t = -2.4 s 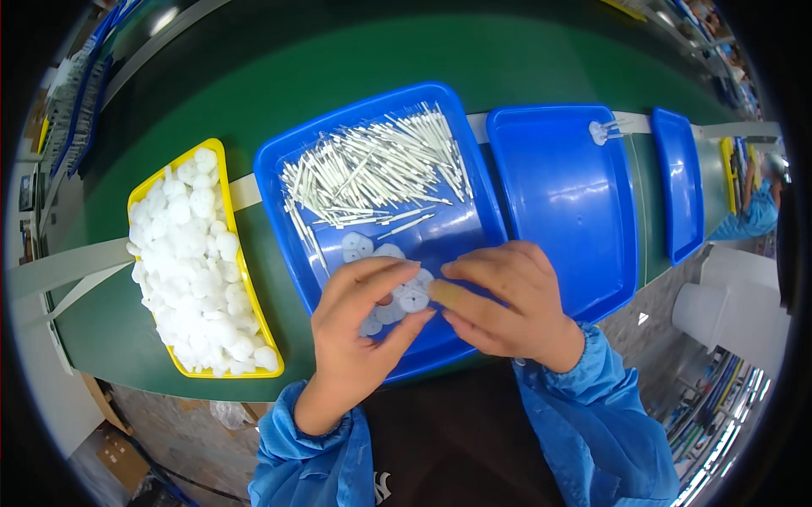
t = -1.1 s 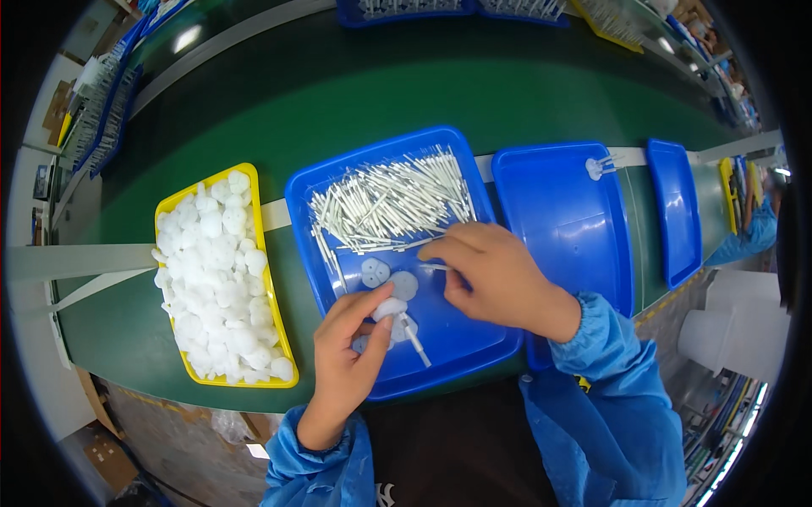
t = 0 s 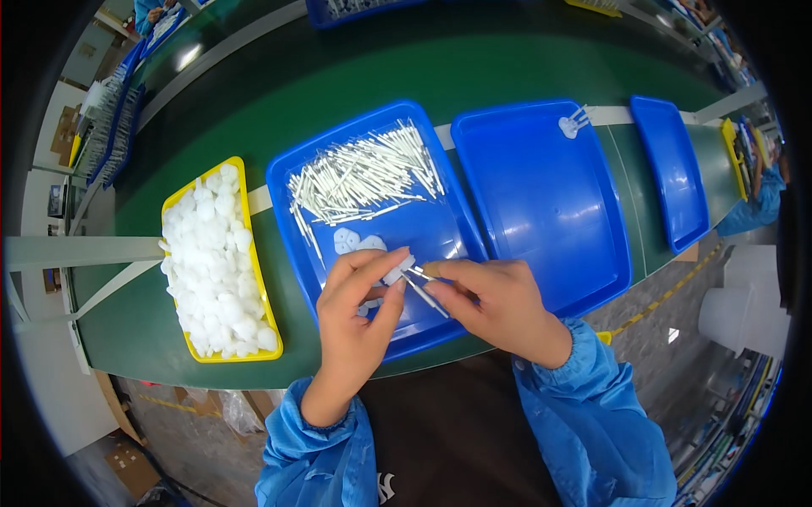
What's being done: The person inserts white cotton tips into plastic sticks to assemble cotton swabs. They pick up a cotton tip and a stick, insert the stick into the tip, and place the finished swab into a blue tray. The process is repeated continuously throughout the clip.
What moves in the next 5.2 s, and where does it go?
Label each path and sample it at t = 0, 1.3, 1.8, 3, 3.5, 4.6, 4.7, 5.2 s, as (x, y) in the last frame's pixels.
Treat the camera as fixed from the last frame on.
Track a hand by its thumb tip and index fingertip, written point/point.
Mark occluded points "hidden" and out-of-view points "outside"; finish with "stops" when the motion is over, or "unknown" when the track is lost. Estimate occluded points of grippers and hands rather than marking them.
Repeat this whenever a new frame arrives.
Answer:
white plastic lobed disc: (397, 270) (405, 258) (403, 261) (415, 267) (392, 299) (383, 267) (379, 265) (379, 262)
thin white stick: (431, 279) (441, 254) hidden hidden hidden hidden hidden hidden
thin white stick: (393, 213) (393, 213) (393, 213) (393, 213) (393, 213) (422, 278) stops
left hand: (398, 284)/(404, 252) (405, 276)/(407, 237) (416, 282)/(404, 242) (416, 291)/(409, 241) (396, 301)/(400, 276) (383, 287)/(382, 242) (378, 287)/(376, 241) (375, 282)/(377, 240)
right hand: (429, 293)/(433, 276) (419, 261)/(421, 250) (438, 280)/(434, 252) (452, 293)/(423, 273) (430, 236)/(420, 221) (425, 283)/(419, 271) stops

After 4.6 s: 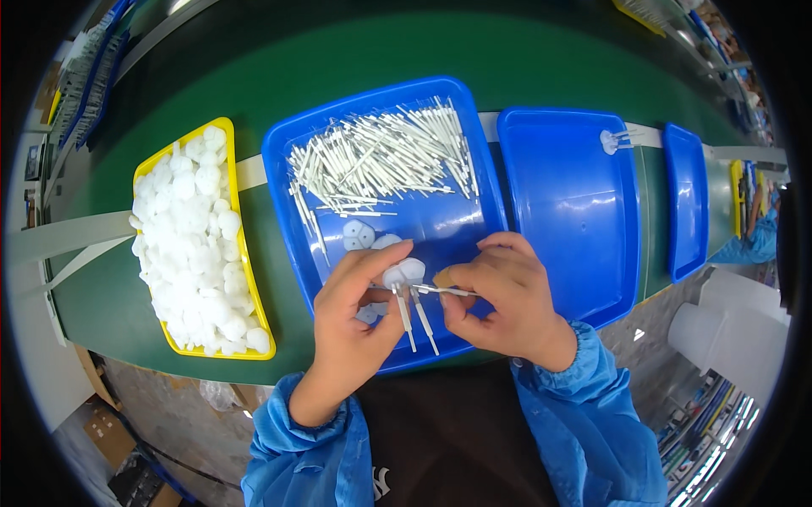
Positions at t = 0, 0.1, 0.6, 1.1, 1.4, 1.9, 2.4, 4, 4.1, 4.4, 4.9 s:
white plastic lobed disc: (402, 273) (400, 269) (403, 264) (412, 262) (424, 268) (424, 276) (433, 278) (455, 261) (457, 261) (470, 263) (620, 193)
left hand: (397, 293)/(405, 245) (392, 292)/(399, 244) (389, 287)/(399, 243) (396, 283)/(409, 248) (399, 288)/(417, 254) (400, 302)/(413, 261) (432, 308)/(423, 258) (427, 265)/(443, 240) (431, 260)/(446, 239) (432, 263)/(445, 249) (427, 304)/(446, 272)
right hand: (448, 296)/(446, 285) (450, 296)/(443, 282) (448, 293)/(442, 279) (436, 290)/(443, 275) (433, 288)/(443, 276) (426, 287)/(434, 275) (460, 292)/(451, 264) (467, 270)/(468, 259) (467, 270)/(469, 260) (469, 273)/(468, 264) (593, 185)/(598, 174)

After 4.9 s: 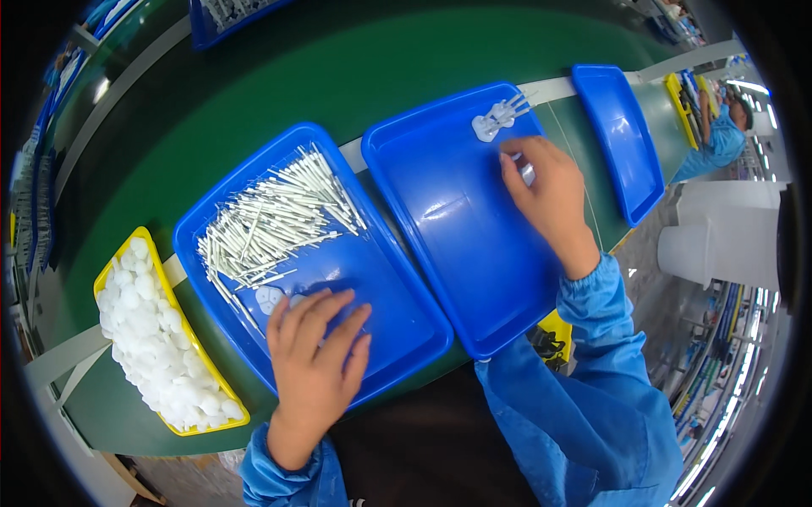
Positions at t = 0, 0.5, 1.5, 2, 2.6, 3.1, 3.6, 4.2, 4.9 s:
white plastic lobed disc: (521, 166) (496, 108) (473, 86) stops
white plastic lobed disc: hidden (319, 348) (324, 332) (323, 316) (317, 304) (315, 304) (318, 307) (327, 311) (341, 324)
thin white stick: hidden hidden (371, 298) (338, 305) (354, 318) (340, 311) (348, 312) (341, 311) (356, 321)
blue plastic tray: (472, 215) (472, 215) (472, 215) (459, 178) (452, 185) stops
left hand: (357, 341)/(361, 309) (461, 365)/(481, 337) (302, 334)/(295, 337) (310, 330)/(302, 316) (306, 322)/(291, 286) (308, 326)/(286, 286) (310, 324)/(300, 298) (320, 325)/(309, 296) (343, 344)/(312, 304)
right hand: (499, 163)/(501, 150) (499, 137)/(499, 129) (354, 321)/(357, 306) (333, 318)/(333, 302) (347, 323)/(341, 309) (349, 319)/(338, 304) (345, 320)/(341, 303) (334, 316)/(339, 302) (351, 328)/(337, 311)

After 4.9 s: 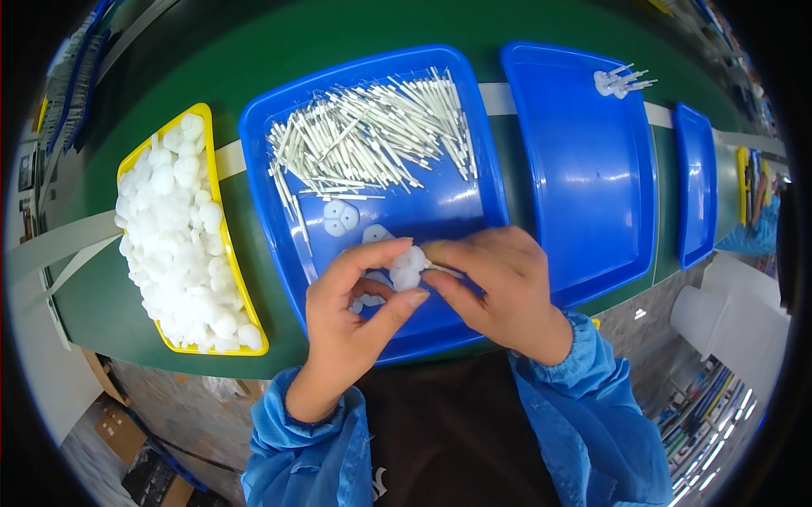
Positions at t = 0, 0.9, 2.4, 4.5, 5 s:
white plastic lobed disc: (409, 269) (416, 290) (383, 253) (408, 282) (416, 284)
thin white stick: (443, 270) hidden (414, 297) hidden hidden
left hand: (417, 292)/(401, 238) (422, 312)/(421, 250) (383, 271)/(384, 231) (421, 301)/(413, 249) (419, 301)/(422, 247)
right hand: (432, 276)/(427, 253) (457, 308)/(434, 295) (443, 283)/(440, 258) (447, 298)/(435, 267) (451, 308)/(428, 284)

